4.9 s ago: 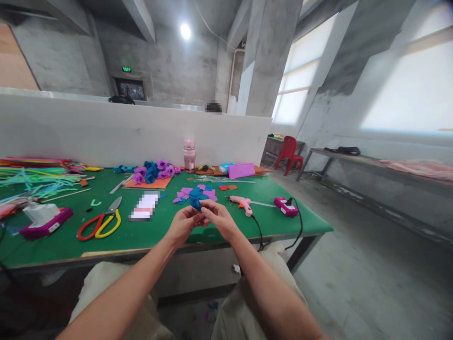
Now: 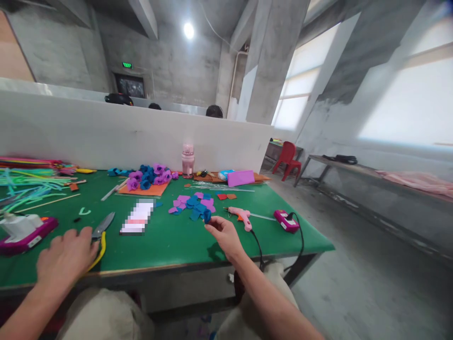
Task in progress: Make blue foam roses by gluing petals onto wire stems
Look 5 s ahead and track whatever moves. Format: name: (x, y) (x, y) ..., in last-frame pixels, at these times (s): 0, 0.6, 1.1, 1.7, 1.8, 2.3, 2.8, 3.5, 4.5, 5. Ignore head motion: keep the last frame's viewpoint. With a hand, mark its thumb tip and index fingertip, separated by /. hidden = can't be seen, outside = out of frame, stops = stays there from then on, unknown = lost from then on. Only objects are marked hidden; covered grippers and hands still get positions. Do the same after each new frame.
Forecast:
blue foam rosebud on wire stem: (207, 216) (192, 201) (203, 207) (206, 215) (205, 216) (205, 216) (204, 214) (196, 208) stops
left hand: (102, 234)/(94, 240) (200, 212)/(200, 215) (203, 216)/(203, 220) (203, 225)/(203, 230) (202, 227)/(203, 231) (201, 229)/(201, 233) (202, 226)/(201, 231) (199, 216)/(199, 217) stops
right hand: (205, 225)/(205, 223) (194, 207)/(195, 208) (211, 202)/(211, 205) (210, 212)/(207, 212) (209, 214)/(207, 215) (209, 217)/(209, 218) (210, 211)/(210, 206) (196, 213)/(196, 212) (196, 214)/(196, 215) (197, 213)/(197, 216)

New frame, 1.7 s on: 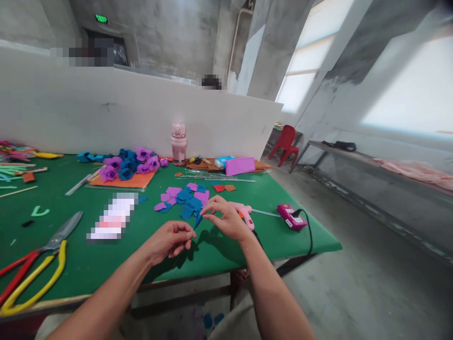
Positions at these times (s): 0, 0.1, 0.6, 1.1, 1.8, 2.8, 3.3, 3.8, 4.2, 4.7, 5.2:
blue foam rosebud on wire stem: (199, 219) (198, 220) (197, 220) (197, 219) (185, 211) (187, 212) (188, 211) (175, 204) (153, 187) (160, 190) (156, 197)
left hand: (195, 233)/(196, 237) (194, 236)/(195, 239) (192, 239)/(192, 242) (193, 235)/(192, 240) (189, 221)/(190, 222) (188, 223)/(188, 225) (188, 223)/(188, 225) (180, 216)/(178, 219) (160, 205)/(157, 204) (165, 204)/(163, 203) (166, 209)/(164, 209)
right hand: (204, 217)/(201, 216) (204, 219)/(200, 220) (203, 222)/(203, 223) (205, 215)/(204, 207) (186, 218)/(185, 217) (186, 220)/(186, 222) (187, 219)/(187, 222) (197, 211)/(193, 204) (212, 202)/(204, 205) (200, 207)/(196, 198) (196, 203)/(199, 200)

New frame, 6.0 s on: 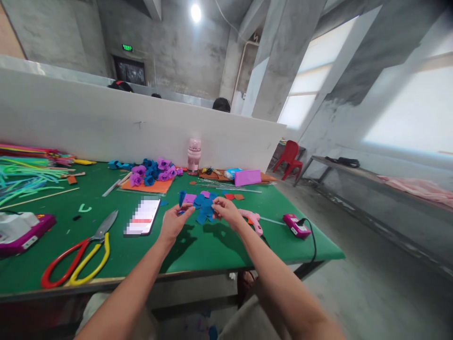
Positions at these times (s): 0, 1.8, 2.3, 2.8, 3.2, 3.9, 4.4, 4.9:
scissors with red and yellow handles: (91, 243) (92, 238) (134, 253) (188, 272) (190, 271) (186, 272) (173, 258) (180, 258)
blue foam rosebud on wire stem: (182, 198) (189, 209) stops
blue foam petal: (211, 208) (222, 225) (212, 235) (214, 239) (213, 239) (213, 237) (208, 238) (213, 233)
left hand: (194, 209)/(193, 206) (92, 250)/(82, 239) unknown
right hand: (213, 205)/(211, 206) (220, 222)/(222, 221) (209, 231)/(211, 231) (210, 237)/(213, 238) (209, 238)/(213, 239) (210, 235)/(212, 236) (209, 235)/(214, 232) (212, 230)/(214, 228)

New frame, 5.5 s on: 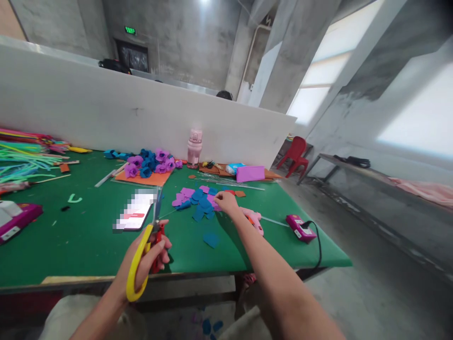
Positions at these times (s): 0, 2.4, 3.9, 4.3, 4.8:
scissors with red and yellow handles: (152, 233) hidden (189, 260) (188, 260) (164, 249)
right hand: (215, 199)/(215, 202) (209, 235)/(207, 232) (214, 227)/(219, 228) (215, 227)/(220, 227) (215, 229)/(216, 223)

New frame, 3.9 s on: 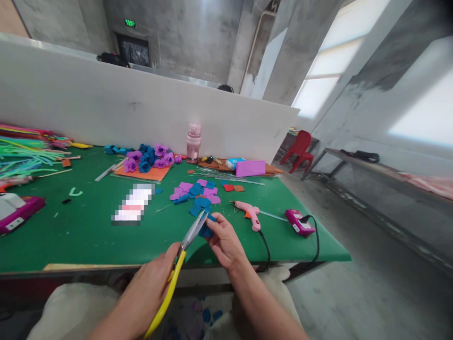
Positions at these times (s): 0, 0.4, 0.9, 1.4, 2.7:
scissors with red and yellow handles: (182, 251) (182, 252) (157, 240) (148, 239) (153, 242)
left hand: (173, 272)/(185, 248) (174, 272)/(184, 250) (171, 248)/(173, 231) (162, 244)/(164, 228) (165, 251)/(168, 234)
right hand: (207, 220)/(213, 221) (207, 220)/(213, 221) (210, 223)/(211, 217) (203, 202)/(204, 201) (207, 195)/(207, 197)

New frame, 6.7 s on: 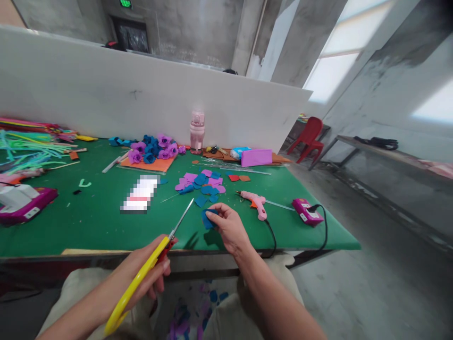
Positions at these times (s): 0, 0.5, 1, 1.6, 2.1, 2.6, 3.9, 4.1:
scissors with red and yellow handles: (166, 242) (180, 243) (185, 238) (185, 239) (173, 222) (175, 220) (85, 232) (64, 234)
left hand: (173, 258)/(174, 241) (174, 259)/(183, 246) (176, 257)/(188, 242) (177, 257)/(188, 243) (167, 232)/(169, 220) (171, 224)/(169, 223) unknown
right hand: (207, 213)/(210, 211) (210, 210)/(216, 210) (209, 212)/(213, 211) (209, 212)/(213, 211) (218, 203)/(216, 206) (231, 197)/(229, 200) (234, 200)/(229, 200) (231, 201)/(226, 202)

